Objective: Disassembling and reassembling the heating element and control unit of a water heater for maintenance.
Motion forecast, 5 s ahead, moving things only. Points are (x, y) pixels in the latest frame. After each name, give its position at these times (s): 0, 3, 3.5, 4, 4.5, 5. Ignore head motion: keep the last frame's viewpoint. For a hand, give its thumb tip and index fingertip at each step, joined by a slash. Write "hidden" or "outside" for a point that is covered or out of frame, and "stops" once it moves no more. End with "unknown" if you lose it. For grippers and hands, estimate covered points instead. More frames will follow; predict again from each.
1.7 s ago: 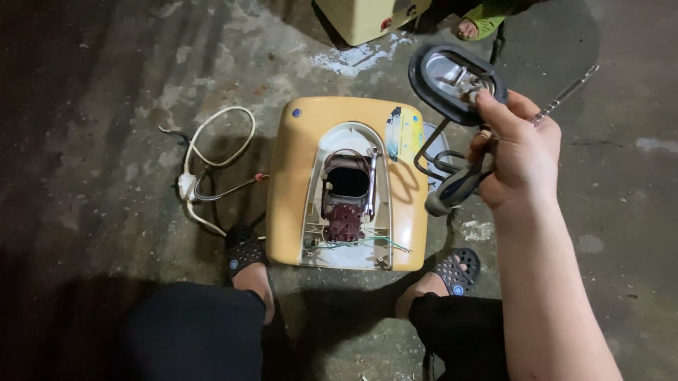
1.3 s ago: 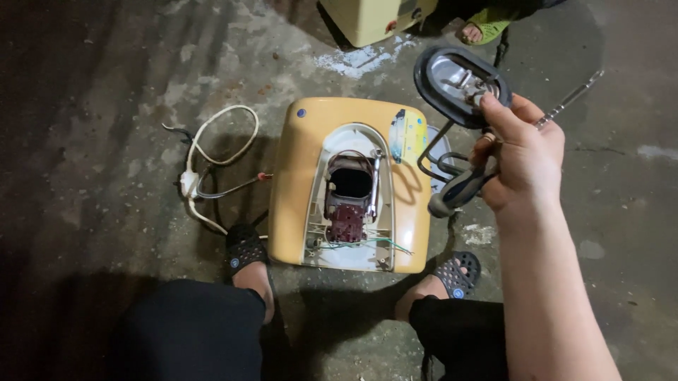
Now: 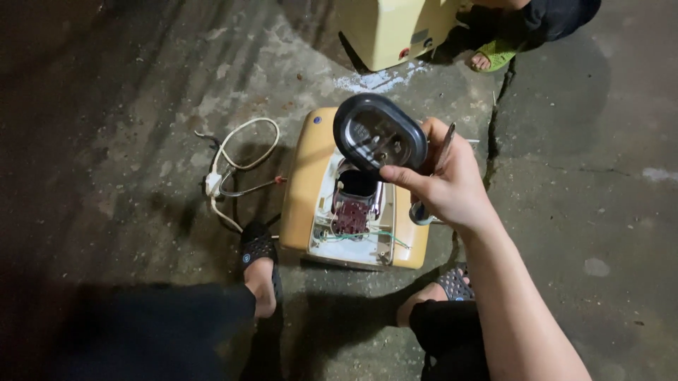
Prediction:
metal heating element with oval flange: (379, 138) (471, 143) (368, 171) (327, 204) (326, 219) (332, 225)
black oval rubber gasket: (379, 137) (476, 143) (360, 169) (319, 208) (316, 222) hidden
screwdriver with black and grey handle: (434, 180) (510, 202) (410, 218) (371, 241) (352, 240) (347, 250)
right hand: (382, 173)/(411, 158) (451, 172)/(482, 146) (371, 210)/(382, 202) (344, 238)/(363, 234) (344, 249)/(334, 239) (357, 258)/(352, 246)

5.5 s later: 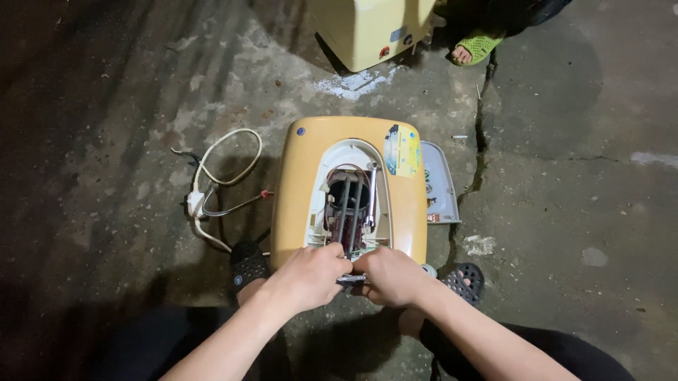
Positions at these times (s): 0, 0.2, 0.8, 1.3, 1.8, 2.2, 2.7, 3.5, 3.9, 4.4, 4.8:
metal heating element with oval flange: (345, 254) (348, 261) (369, 195) (369, 173) (362, 180) (363, 186) (369, 175) (362, 180) (362, 183) (365, 176) (359, 176)
black oval rubber gasket: hidden hidden (368, 195) (370, 174) (361, 180) (363, 186) (368, 175) (362, 180) (362, 183) (365, 176) (359, 176)
screwdriver with black and grey handle: (360, 277) (363, 281) (415, 195) (427, 208) (415, 212) (412, 216) (412, 209) (407, 212) stops
left hand: (330, 281)/(339, 276) (335, 292)/(334, 287) (358, 194)/(356, 187) (354, 167)/(346, 169) (342, 175)/(342, 173) (343, 169)/(344, 167) (347, 155)/(345, 161) (344, 160)/(339, 161) (348, 162)/(344, 165) (343, 154)/(340, 165) (338, 154)/(337, 163)
right hand: (372, 292)/(370, 280) (381, 290)/(370, 281) (375, 184)/(381, 168) (388, 171)/(394, 170) (386, 184)/(384, 177) (389, 172)/(385, 176) (395, 164)/(391, 171) (383, 173)/(382, 177) (381, 169)/(384, 176) (387, 162)/(386, 169) (375, 180)/(383, 178)

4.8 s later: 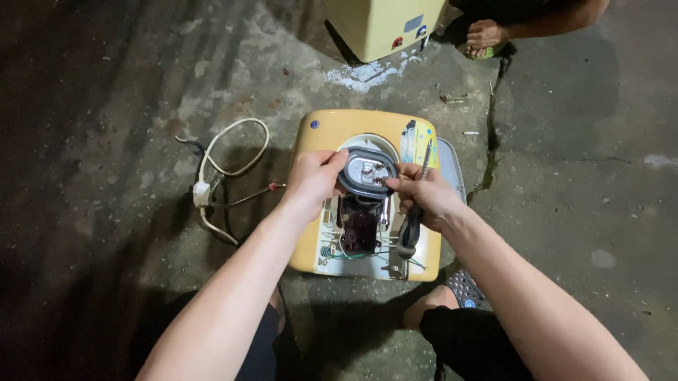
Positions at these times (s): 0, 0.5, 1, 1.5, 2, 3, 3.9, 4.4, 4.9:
metal heating element with oval flange: (368, 174) (364, 174) (362, 187) (352, 181) (361, 181) (374, 176) (365, 162) (363, 182) (363, 182)
black oval rubber gasket: (368, 174) (364, 174) (360, 186) (352, 179) (362, 179) (373, 176) (365, 162) (363, 181) (363, 181)
screwdriver with black and grey handle: (414, 214) (412, 207) (415, 181) (370, 190) (376, 175) (395, 171) (380, 162) (386, 173) (381, 177)
left hand: (347, 150)/(345, 159) (341, 155)/(341, 161) (352, 183)/(345, 171) (338, 185)/(329, 175) (351, 184)/(352, 169) (342, 187)/(342, 183) (364, 171)/(357, 158) (349, 184)/(349, 166) (344, 200)/(353, 163)
right hand: (385, 179)/(393, 177) (386, 173)/(385, 169) (396, 188)/(398, 176) (366, 195)/(361, 179) (370, 182)/(371, 172) (383, 202)/(384, 153) (348, 183)/(381, 154) (376, 193)/(379, 175) (380, 190)/(379, 174)

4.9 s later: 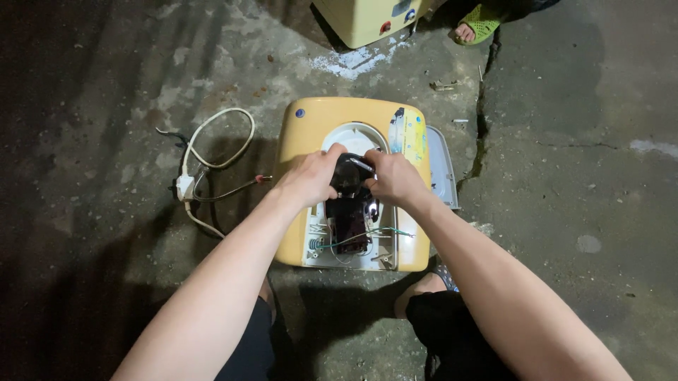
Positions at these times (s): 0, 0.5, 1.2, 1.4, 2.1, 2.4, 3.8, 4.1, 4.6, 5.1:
metal heating element with oval flange: (353, 175) (354, 178) (357, 154) (359, 154) (354, 147) (355, 153) (354, 180) stops
black oval rubber gasket: (353, 174) (354, 178) (357, 154) (359, 154) (354, 148) (355, 154) (354, 178) (349, 172) (325, 172) (287, 201)
screwdriver with black and grey handle: (371, 169) (378, 176) (407, 192) (404, 189) (401, 194) (399, 194) (406, 195) (401, 196) (407, 197) (408, 195)
left hand: (333, 194)/(342, 155) (338, 197)/(340, 165) (364, 182)/(346, 117) (367, 183)/(348, 118) (347, 158)/(327, 127) (353, 165)/(337, 119) (332, 171)/(333, 160) (329, 171)/(327, 158) (316, 164)/(321, 162) (311, 156)/(315, 161)
right hand: (370, 182)/(369, 167) (371, 189)/(372, 170) (375, 154)/(386, 156) (376, 145)/(379, 151) (368, 169)/(372, 159) (365, 174)/(368, 158) (369, 189)/(365, 165) (375, 196)/(360, 167) (375, 186)/(372, 170) (372, 184)/(375, 167)

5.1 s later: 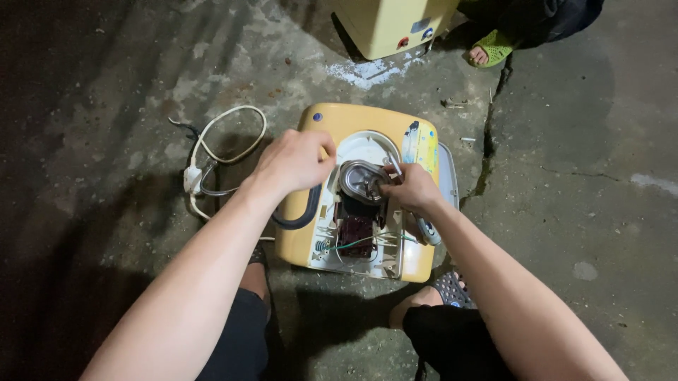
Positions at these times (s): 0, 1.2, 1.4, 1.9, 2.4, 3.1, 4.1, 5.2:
metal heating element with oval flange: (364, 182) (370, 181) (370, 183) (376, 172) (388, 166) (397, 161) (390, 166) (390, 215)
black oval rubber gasket: (298, 201) (322, 216) (323, 221) (294, 240) hidden hidden (303, 263) (351, 270)
screwdriver with black and grey handle: (414, 206) (395, 194) (391, 191) (398, 174) (411, 166) (420, 160) (413, 163) (410, 216)
left hand: (327, 159)/(330, 164) (363, 180)/(357, 174) (361, 180)/(358, 175) (362, 185)/(330, 178) (325, 264)/(337, 219) (333, 263)/(357, 214) (335, 241)/(339, 205) (389, 225)/(389, 212)
right hand: (380, 192)/(384, 176) (388, 208)/(395, 158) (375, 212)/(379, 161) (384, 203)/(389, 155) (388, 197)/(400, 152) (391, 193)/(408, 150) (390, 195)/(400, 153) (399, 247)/(405, 203)

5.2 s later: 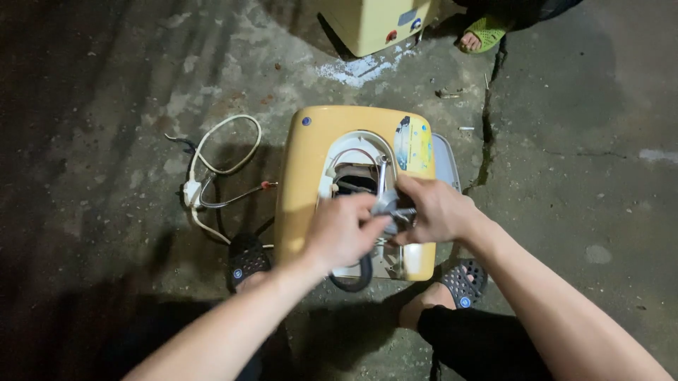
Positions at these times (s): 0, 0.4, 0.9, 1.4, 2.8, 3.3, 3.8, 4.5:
metal heating element with oval flange: (388, 213) (409, 234) (421, 250) (423, 235) (436, 206) (453, 145) (458, 141) (445, 143)
black oval rubber gasket: (352, 271) hidden hidden hidden (297, 243) (314, 264) (311, 267) (294, 244)
screwdriver with black and grey handle: (409, 212) (427, 243) (435, 254) (444, 240) (464, 213) (439, 210) (447, 207) (441, 209)
left hand: (386, 222)/(385, 210) (409, 252)/(392, 253) (418, 267)/(409, 264) (430, 253)/(426, 254) (343, 178)/(325, 198) (348, 222)/(330, 220) (340, 223)/(327, 223) (343, 236)/(354, 206)
right hand: (401, 243)/(403, 198) (405, 266)/(421, 228) (423, 277)/(421, 248) (426, 262)/(424, 244) (425, 234)/(439, 205) (427, 155)/(426, 146) (420, 146)/(446, 161) (412, 146)/(438, 161)

